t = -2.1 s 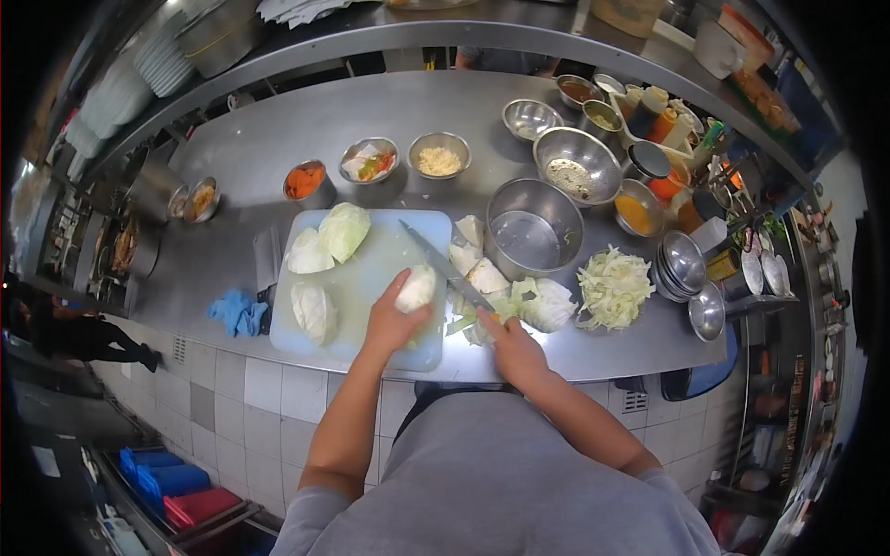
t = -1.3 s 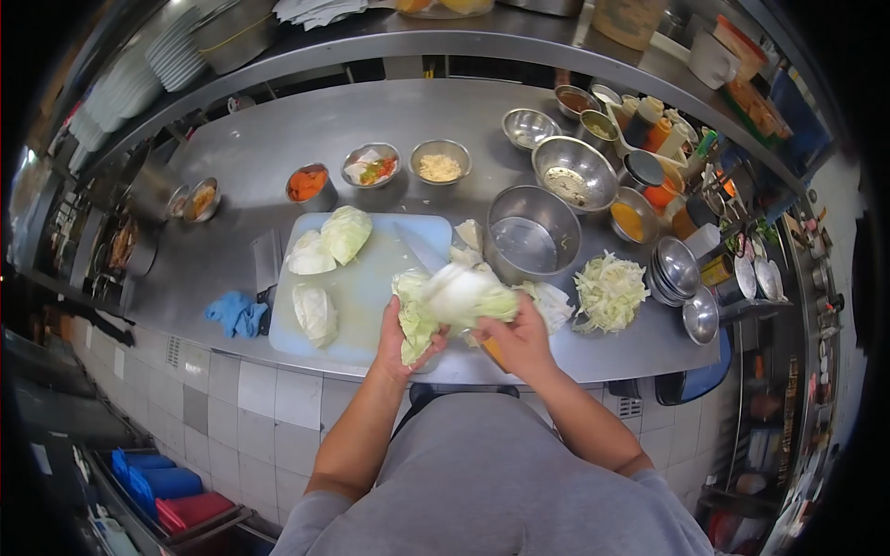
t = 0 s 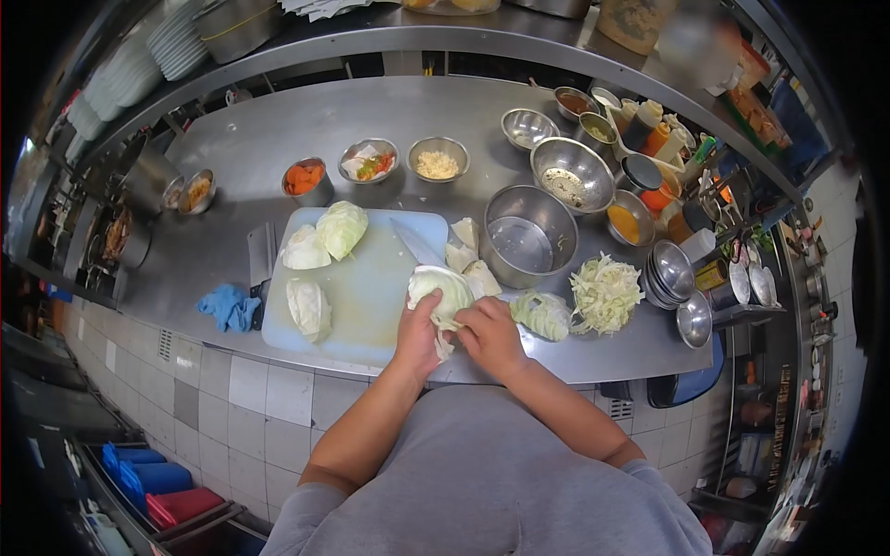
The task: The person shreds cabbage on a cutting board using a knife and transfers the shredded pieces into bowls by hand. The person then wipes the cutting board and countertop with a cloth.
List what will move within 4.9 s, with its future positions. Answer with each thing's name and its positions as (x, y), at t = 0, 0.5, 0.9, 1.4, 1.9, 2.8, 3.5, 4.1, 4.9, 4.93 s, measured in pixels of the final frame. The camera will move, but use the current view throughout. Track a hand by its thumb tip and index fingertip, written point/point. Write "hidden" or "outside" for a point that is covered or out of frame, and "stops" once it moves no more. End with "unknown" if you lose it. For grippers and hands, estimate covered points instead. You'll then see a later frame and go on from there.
orange-handled knife: (421, 250) (421, 250) (421, 250) (421, 250) (471, 303) (403, 274) stops
small cabbage wedge: (438, 293) (381, 281) (443, 288) (354, 295) stops
left hand: (435, 288)/(438, 276) (382, 270)/(375, 258) (435, 285)/(435, 268) (351, 278)/(348, 279) (357, 282)/(332, 272) (498, 246)/(480, 230) (498, 289)/(484, 260) (511, 258)/(483, 234) (501, 306)/(504, 262) (502, 302)/(504, 260)
right hand: (463, 327)/(461, 312) (485, 327)/(496, 298) (474, 324)/(474, 292) (507, 329)/(518, 303) (488, 349)/(493, 343) (489, 367)/(528, 304) (495, 330)/(516, 280) (487, 320)/(509, 266) stops

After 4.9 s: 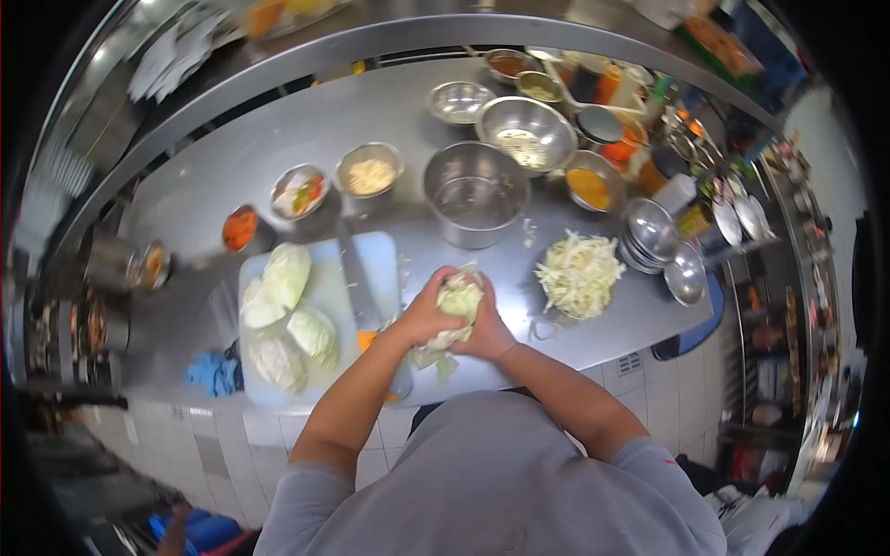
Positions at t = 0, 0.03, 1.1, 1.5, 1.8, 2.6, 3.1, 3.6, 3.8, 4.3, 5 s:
small cabbage wedge: (313, 335) (313, 335) (313, 335) (313, 335) (313, 335) (313, 335) (313, 335) (313, 335) (313, 335) (313, 335) (288, 338)
bunch of cabbage outer leaves and cores: (456, 306) (453, 304) (733, 308) (745, 330) (714, 328) hidden hidden hidden hidden hidden hidden
blue swing bin lid: (698, 322) (698, 322) (698, 322) (698, 322) (700, 297) (692, 298) (695, 327) stops
left hand: (463, 321)/(457, 270) (462, 317)/(457, 268) (734, 319)/(717, 268) (748, 333)/(744, 318) (715, 330)/(708, 314) (724, 340)/(726, 326) (665, 370)/(661, 355) (464, 424)/(442, 419) (442, 391)/(411, 381) (419, 342)/(394, 323) (312, 340)/(280, 320)
right hand: (447, 343)/(467, 272) (446, 341)/(466, 270) (688, 341)/(732, 285) (729, 343)/(748, 328) (702, 332)/(711, 327) (684, 326)/(698, 321) (681, 374)/(692, 362) (643, 408)/(649, 396) (615, 396)/(618, 380) (509, 390)/(500, 381) (390, 365)/(392, 329)

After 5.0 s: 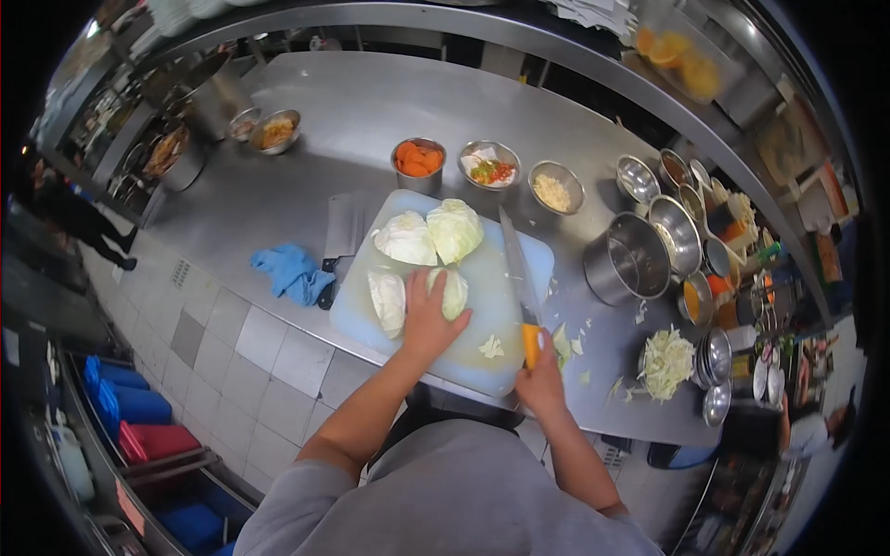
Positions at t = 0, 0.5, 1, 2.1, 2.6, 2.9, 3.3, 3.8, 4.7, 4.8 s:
orange-handled knife: (521, 289) (519, 387) (632, 344) (552, 343) (599, 350) (572, 342) (560, 334) (548, 316) (539, 314) (546, 330)
large green cabbage wedge: (453, 229) (453, 229) (453, 229) (478, 279) (483, 289) (488, 292) (503, 298) stops
left hand: (463, 306)/(445, 271) (483, 361)/(470, 316) (573, 304)/(558, 254) (491, 308)/(475, 260) (570, 339)/(563, 296) (501, 268)/(492, 252) (500, 277)/(493, 262) (504, 281)/(510, 271) stops
right hand: (517, 364)/(534, 335) (558, 445)/(555, 452) (622, 422)/(619, 412) (570, 401)/(575, 400) (607, 415)/(603, 413) (591, 408)/(601, 381) (571, 394)/(577, 361) (581, 394)/(575, 350) (581, 395)/(570, 347) (590, 411)/(578, 361)

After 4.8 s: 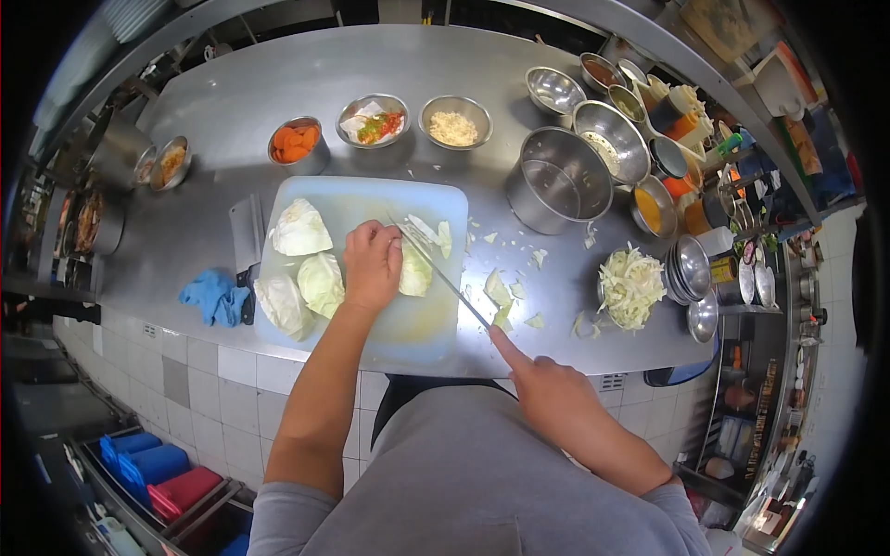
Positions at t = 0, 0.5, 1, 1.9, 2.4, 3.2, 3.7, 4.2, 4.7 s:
orange-handled knife: (456, 292) (433, 269) (447, 298) (438, 302) (416, 272) (425, 311) (408, 273) (422, 310) (399, 266)
left hand: (397, 241)/(398, 232) (390, 243)/(391, 237) (390, 245)/(391, 239) (384, 247)/(384, 242) (382, 251)/(380, 246) (380, 258)/(378, 249) (381, 260)/(379, 250) (380, 263)/(376, 254) (373, 262)/(373, 256)
right hand: (528, 378)/(498, 323) (488, 341)/(462, 294) (522, 390)/(492, 335) (518, 396)/(482, 345) (470, 341)/(444, 294) (492, 400)/(467, 350) (471, 352)/(439, 304) (504, 402)/(463, 349) (448, 331)/(429, 288)

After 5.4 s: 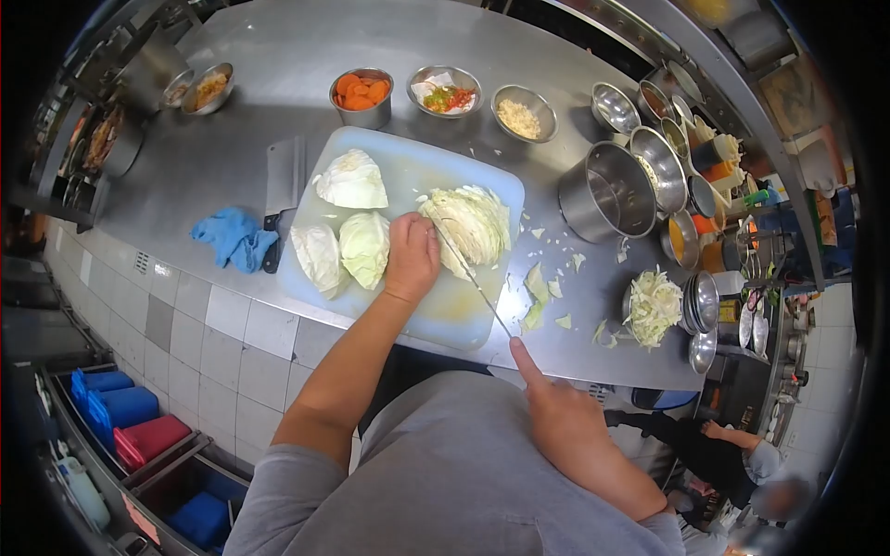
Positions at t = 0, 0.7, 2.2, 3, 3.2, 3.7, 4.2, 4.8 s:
orange-handled knife: (478, 288) (466, 257) (450, 239) (460, 251) (439, 231) (541, 232) (570, 279) (579, 310)
large green cabbage wedge: (462, 228) (469, 228) (470, 222) (469, 221) (469, 220) (480, 227) (490, 237) (496, 219)
left hand: (432, 228)/(430, 219) (437, 237)/(437, 227) (443, 234)/(439, 224) (443, 232)/(440, 226) (443, 232)/(440, 226) (442, 244)/(465, 213) (466, 259)/(521, 231) (498, 246)/(516, 198)
right hand: (543, 401)/(518, 340) (497, 311)/(486, 261) (490, 306)/(477, 260) (516, 323)/(495, 273) (484, 302)/(468, 255) (557, 318)/(570, 271) (585, 341)/(606, 317) (633, 339)/(628, 345)

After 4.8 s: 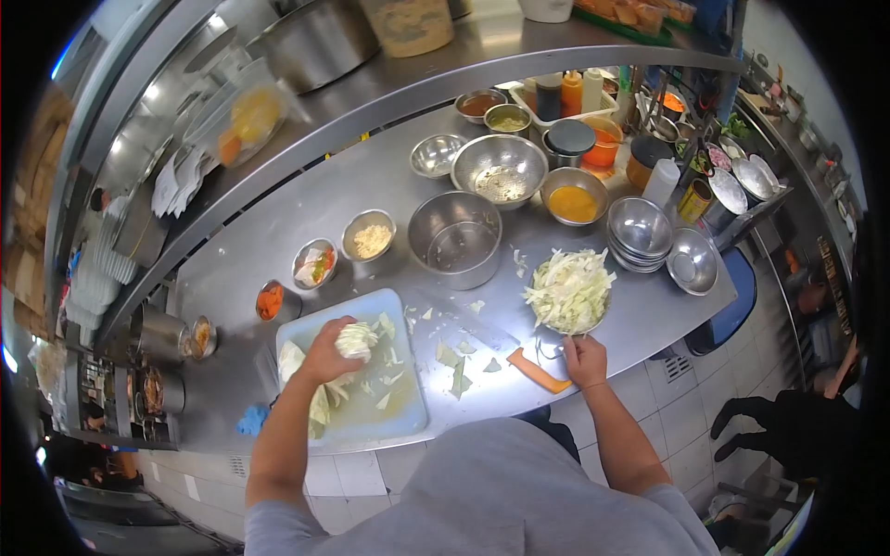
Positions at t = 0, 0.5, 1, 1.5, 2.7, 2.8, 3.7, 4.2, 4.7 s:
large green cabbage wedge: (355, 341) (465, 229) (473, 256) (458, 263) stops
left hand: (360, 359)/(356, 319) (461, 248)/(473, 202) (484, 281)/(468, 237) (387, 341)/(351, 332) (398, 368)/(356, 356) (392, 364)/(343, 354) (387, 320)/(374, 312) (378, 340)/(372, 336) (378, 338)/(370, 334)
right hand: (565, 337)/(569, 343) (563, 341)/(570, 345) (558, 349)/(562, 342) (560, 346)/(557, 343) (560, 346)/(558, 344) (560, 346)/(557, 343) (566, 350)/(569, 344) stops

